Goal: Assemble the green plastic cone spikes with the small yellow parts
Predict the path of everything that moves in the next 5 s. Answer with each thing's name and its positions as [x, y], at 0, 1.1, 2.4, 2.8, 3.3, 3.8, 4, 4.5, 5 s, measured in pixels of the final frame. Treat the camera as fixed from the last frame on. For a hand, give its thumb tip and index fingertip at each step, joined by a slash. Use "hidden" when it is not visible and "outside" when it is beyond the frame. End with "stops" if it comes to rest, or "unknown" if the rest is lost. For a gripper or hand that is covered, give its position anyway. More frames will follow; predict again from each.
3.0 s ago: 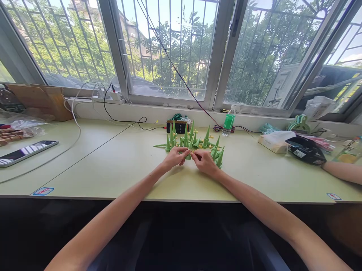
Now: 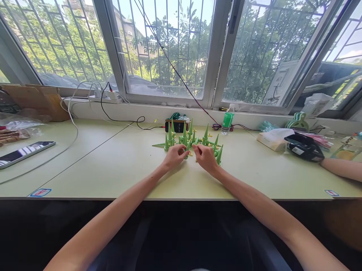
right hand: [193, 146]/[198, 156] [195, 159]/[195, 160] [194, 148]/[193, 151] [194, 148]/[193, 151] [193, 149]/[192, 151] [191, 150]/[191, 152] [192, 149]/[192, 153] [191, 147]/[195, 158] [191, 149]/[193, 154]

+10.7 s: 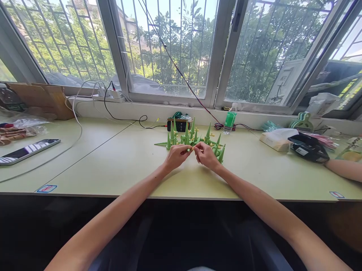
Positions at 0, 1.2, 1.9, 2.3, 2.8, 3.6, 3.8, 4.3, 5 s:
right hand: [194, 147]/[196, 151] [193, 146]/[196, 151] [193, 146]/[196, 151] [193, 147]/[196, 152] [194, 146]/[196, 155] [195, 145]/[199, 157] stops

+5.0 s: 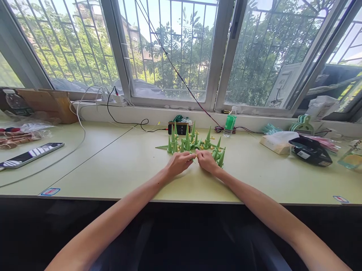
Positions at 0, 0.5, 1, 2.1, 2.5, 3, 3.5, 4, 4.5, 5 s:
green plastic cone spike: [191, 157] [190, 159] [183, 151] [182, 147] stops
green plastic cone spike: hidden hidden [188, 148] [188, 146] [191, 148] [193, 154] [190, 154] [188, 152] stops
left hand: [191, 158]/[195, 158] [194, 158]/[195, 158] [186, 154]/[182, 158] [185, 155]/[183, 151] [186, 155]/[184, 153] [189, 160]/[190, 159] [193, 155]/[191, 158] [190, 155]/[186, 159] stops
right hand: [195, 149]/[201, 162] [196, 147]/[202, 161] [193, 153]/[199, 163] [188, 153]/[188, 144] [191, 153]/[190, 149] [194, 155]/[192, 151] [192, 158]/[190, 151] [192, 159]/[189, 151] [200, 156]/[197, 154] [197, 156]/[198, 156]

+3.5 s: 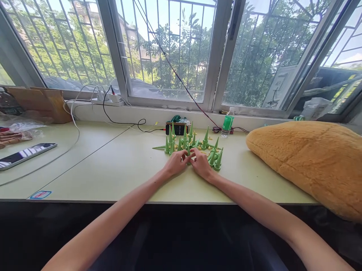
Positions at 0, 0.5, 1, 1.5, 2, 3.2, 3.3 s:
right hand: [190, 158]/[188, 152] [190, 160]/[187, 151] [197, 156]/[195, 154] [195, 156]/[196, 156] [193, 157]/[191, 154] stops

